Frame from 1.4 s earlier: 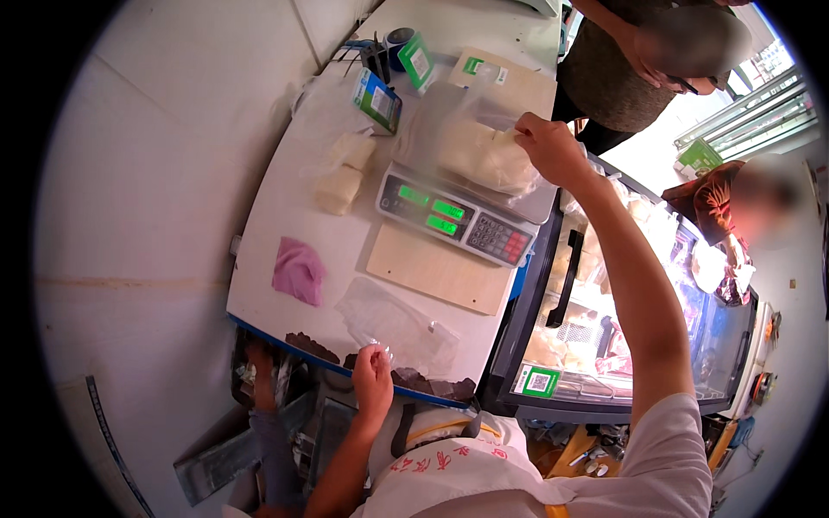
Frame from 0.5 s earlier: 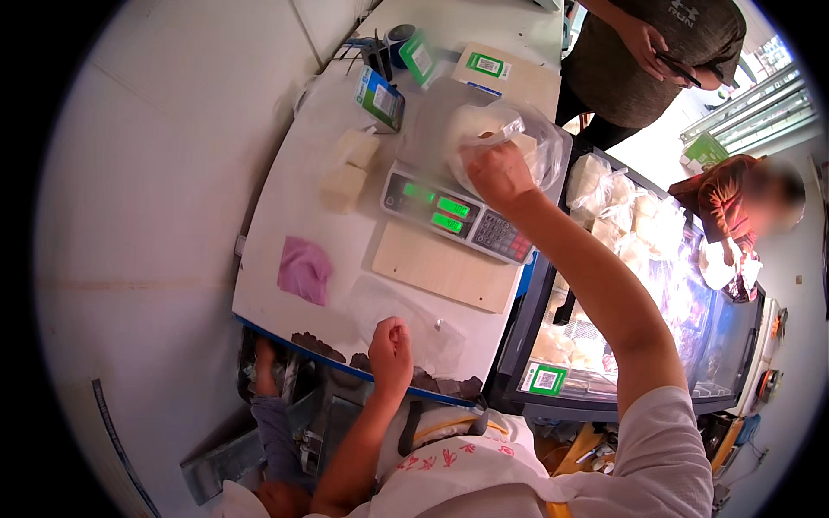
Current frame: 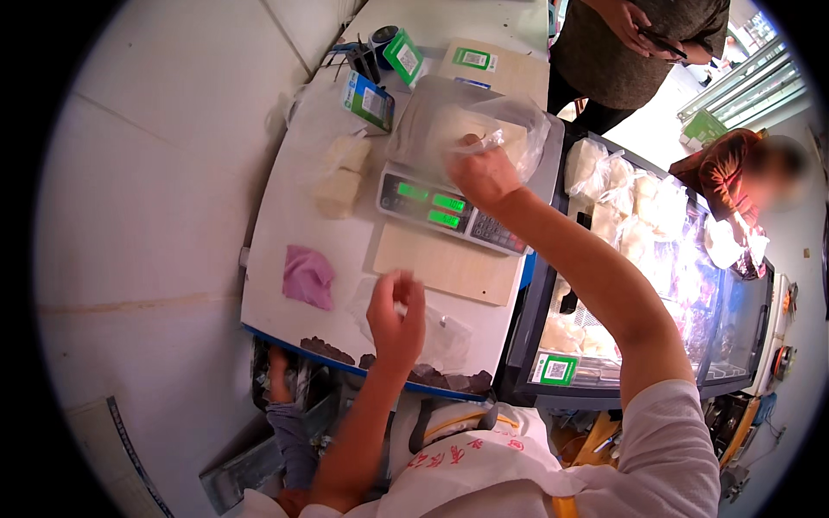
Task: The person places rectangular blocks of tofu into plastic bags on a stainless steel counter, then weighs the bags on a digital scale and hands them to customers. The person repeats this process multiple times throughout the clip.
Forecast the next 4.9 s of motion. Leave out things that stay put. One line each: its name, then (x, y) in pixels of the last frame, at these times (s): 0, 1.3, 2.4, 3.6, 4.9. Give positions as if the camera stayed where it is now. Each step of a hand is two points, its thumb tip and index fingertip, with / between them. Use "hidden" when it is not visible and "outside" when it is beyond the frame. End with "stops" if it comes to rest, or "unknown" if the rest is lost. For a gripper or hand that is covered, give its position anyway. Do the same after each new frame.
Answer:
clear plastic bag filled with pale blocks: (475, 132) (466, 226) (432, 339) (432, 340) (409, 327)
left hand: (419, 287)/(409, 277) (385, 158)/(382, 130) (411, 310)/(421, 299) (401, 308)/(401, 304) (371, 291)/(371, 292)
right hand: (454, 170)/(454, 164) (589, 178)/(581, 155) (428, 296)/(427, 294) (419, 310)/(418, 306) (442, 330)/(441, 328)

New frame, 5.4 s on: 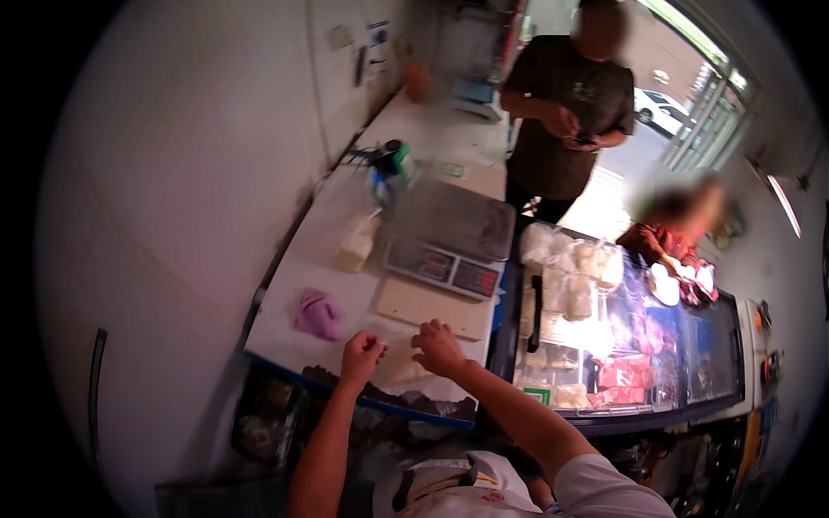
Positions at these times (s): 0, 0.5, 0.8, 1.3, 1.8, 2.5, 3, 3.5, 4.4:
clear plastic bag filled with pale blocks: (400, 368) (405, 360) (404, 351) (307, 250) (306, 239) (313, 244) (313, 244) hidden hidden
left hand: (379, 344)/(379, 343) (347, 342)/(340, 329) (336, 336)/(326, 323) (336, 342)/(326, 327) (337, 341)/(327, 326) (345, 433)/(335, 428) outside outside outside
right hand: (416, 357)/(415, 347) (427, 348)/(418, 347) (411, 332)/(410, 330) (310, 229)/(312, 232) (304, 237)/(310, 230) (425, 415)/(412, 402) (397, 450)/(390, 449) outside/(376, 512) unknown

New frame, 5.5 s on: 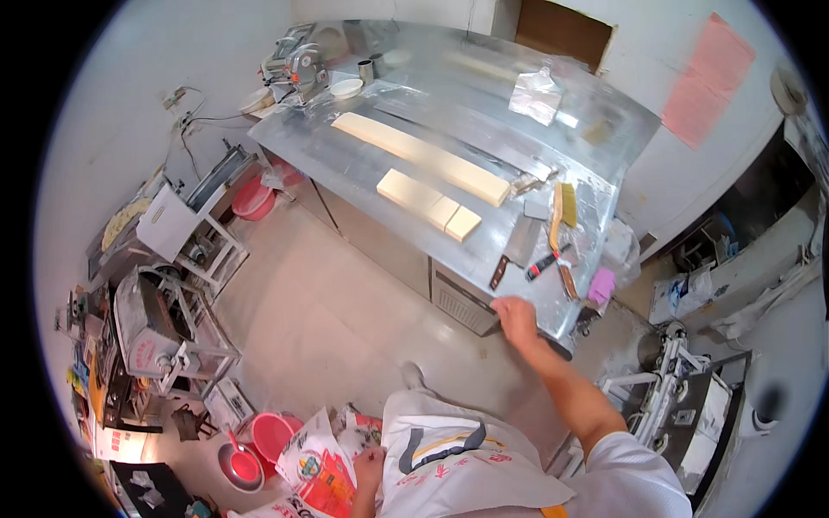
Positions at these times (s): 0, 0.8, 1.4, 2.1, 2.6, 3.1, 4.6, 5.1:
thin clear plastic bag: hidden (537, 95) (536, 95) (528, 91) (523, 86) (520, 87) (408, 147) (443, 150)
left hand: (379, 447)/(383, 450) (315, 324)/(314, 330) (315, 279)/(312, 286) (419, 162)/(420, 163) (512, 95)/(507, 98) (503, 95)/(507, 100) (397, 150)/(394, 156) (419, 152)/(417, 159)
right hand: (498, 305)/(500, 308) (522, 122)/(523, 115) (525, 113)/(526, 111) (513, 108)/(515, 110) (509, 102)/(512, 101) (508, 100)/(509, 102) (433, 175)/(429, 178) (599, 299)/(605, 302)

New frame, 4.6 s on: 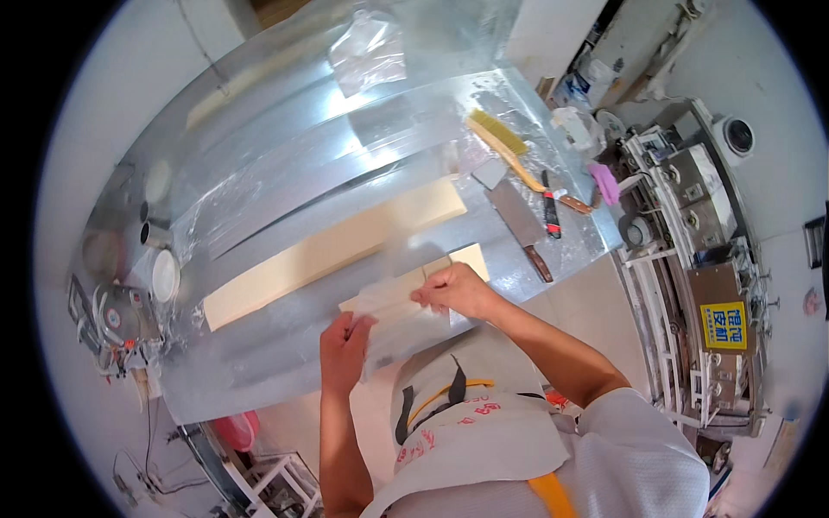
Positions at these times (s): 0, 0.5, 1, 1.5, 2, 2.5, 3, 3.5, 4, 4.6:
thin clear plastic bag: (399, 317) (453, 279) (468, 274) (410, 347) (326, 416) (290, 410) (262, 390) (232, 384) (235, 388) (249, 388)
left hand: (368, 321)/(373, 329) (408, 301)/(411, 306) (420, 305)/(415, 288) (377, 361)/(380, 348) (319, 413)/(331, 408) (286, 403)/(294, 395) (260, 393)/(263, 375) (235, 384)/(242, 372) (234, 378)/(241, 371) (264, 378)/(272, 374)
right hand: (429, 288)/(425, 293) (600, 192)/(604, 189) (499, 224)/(485, 231) (425, 309)/(426, 312) (354, 377)/(354, 374) (318, 371)/(317, 368) (295, 368)/(298, 374) (268, 370)/(270, 368) (267, 364)/(271, 362) (275, 379)/(278, 376)

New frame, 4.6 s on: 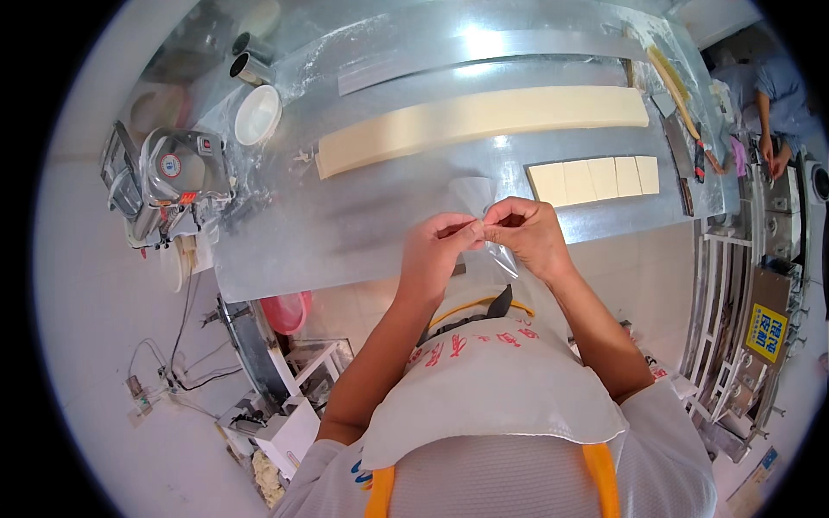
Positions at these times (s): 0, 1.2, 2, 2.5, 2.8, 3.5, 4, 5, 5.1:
thin clear plastic bag: (482, 233) (488, 219) (462, 210) (453, 204) (427, 213) (425, 203) (422, 220) stops
pale yellow rectangular block: (548, 183) (548, 183) (548, 183) (548, 183) (548, 183) (542, 186) (536, 224) (518, 208) (531, 207)
left hand: (476, 226)/(478, 223) (443, 210)/(437, 205) (412, 207)/(407, 206) (417, 200)/(413, 212) (393, 212)/(389, 215) (434, 229)/(425, 215) (542, 250)/(544, 247) (519, 212)/(497, 206) (532, 212)/(511, 206)
right hand: (483, 230)/(489, 227) (525, 198)/(523, 179) (504, 198)/(502, 184) (448, 221)/(434, 203) (449, 224)/(440, 187) (542, 172)/(534, 160) (533, 207)/(529, 195) (585, 185)/(574, 188) (583, 184)/(570, 189)

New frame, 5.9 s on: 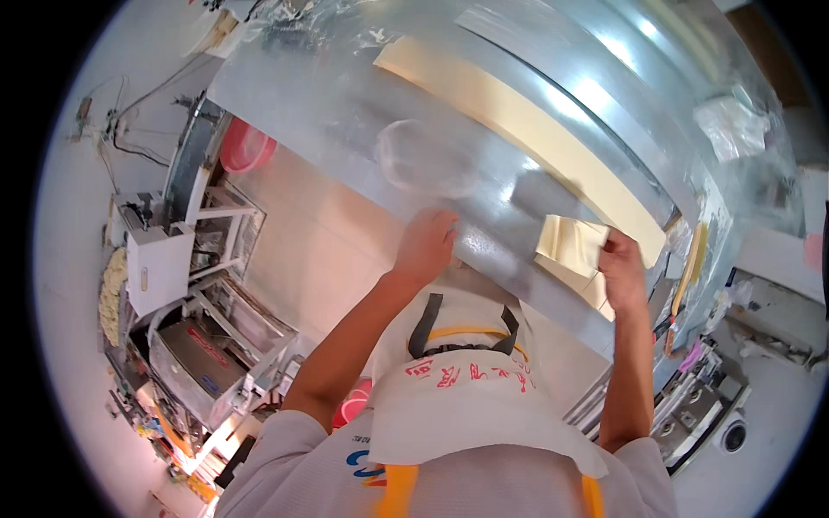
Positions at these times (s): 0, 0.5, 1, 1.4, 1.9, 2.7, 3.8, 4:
thin clear plastic bag: (425, 158) (425, 158) (425, 158) (425, 158) (408, 177) stops
pale yellow rectangular block: (573, 245) (480, 205) (397, 167) (386, 165) (388, 159) (397, 159) stops
pale yellow rectangular block: (557, 268) (557, 268) hidden hidden hidden (552, 253) (511, 267) (531, 262)
left hand: (456, 238)/(453, 219) (414, 185)/(435, 182) (394, 174)/(381, 162) (387, 183)/(363, 173) (427, 216)/(433, 203) (497, 297)/(490, 291) (497, 258)/(490, 251) (515, 258)/(503, 250)
right hand: (584, 246)/(579, 232) (487, 202)/(488, 183) (398, 162)/(398, 157) (390, 154)/(395, 146) (393, 141)/(400, 136) (566, 236)/(566, 229) (568, 266)/(559, 264) (556, 246)/(544, 245)

